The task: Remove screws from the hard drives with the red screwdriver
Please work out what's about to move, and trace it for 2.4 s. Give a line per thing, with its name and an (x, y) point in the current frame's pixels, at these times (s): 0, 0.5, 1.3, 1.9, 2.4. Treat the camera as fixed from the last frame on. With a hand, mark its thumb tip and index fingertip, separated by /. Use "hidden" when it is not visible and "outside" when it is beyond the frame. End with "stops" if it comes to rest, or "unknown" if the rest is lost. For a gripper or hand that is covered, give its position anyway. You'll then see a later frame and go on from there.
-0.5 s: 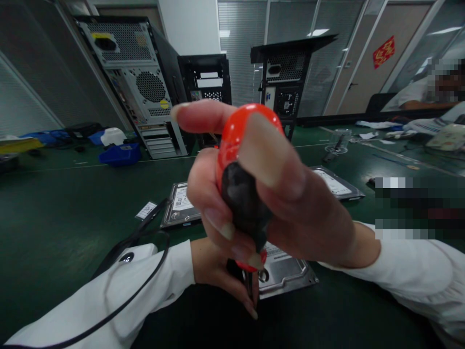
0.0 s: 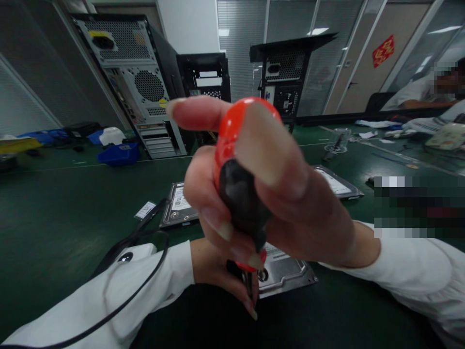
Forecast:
left hand: (262, 289)/(260, 290) (261, 298)/(256, 300) (262, 301)/(260, 302) (261, 302)/(261, 301) (245, 248)/(254, 269)

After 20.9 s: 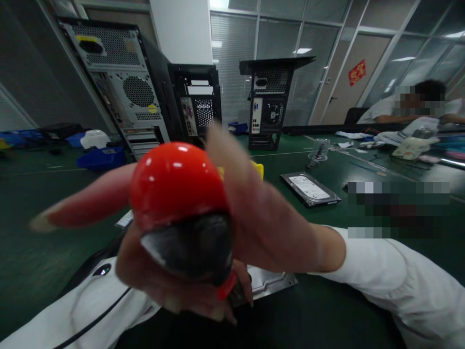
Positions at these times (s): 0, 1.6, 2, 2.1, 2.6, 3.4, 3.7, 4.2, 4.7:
red and black screwdriver: hidden hidden hidden hidden hidden (249, 190) (254, 195) (257, 197) (259, 203)
silver hard drive: hidden hidden hidden hidden (259, 271) (256, 249) (256, 257) (253, 252) (260, 266)

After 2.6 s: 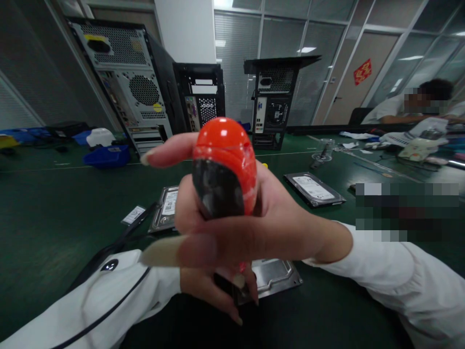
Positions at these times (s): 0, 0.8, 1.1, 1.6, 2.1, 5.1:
red and black screwdriver: hidden (253, 189) (259, 194) (262, 196) (263, 202) (232, 132)
silver hard drive: (264, 269) (261, 246) (261, 254) (257, 250) (264, 264) (258, 257)
left hand: (253, 294)/(258, 281) (243, 348)/(273, 282) outside/(282, 247) (243, 237)/(218, 196) (242, 241)/(234, 211) (230, 239)/(231, 239)

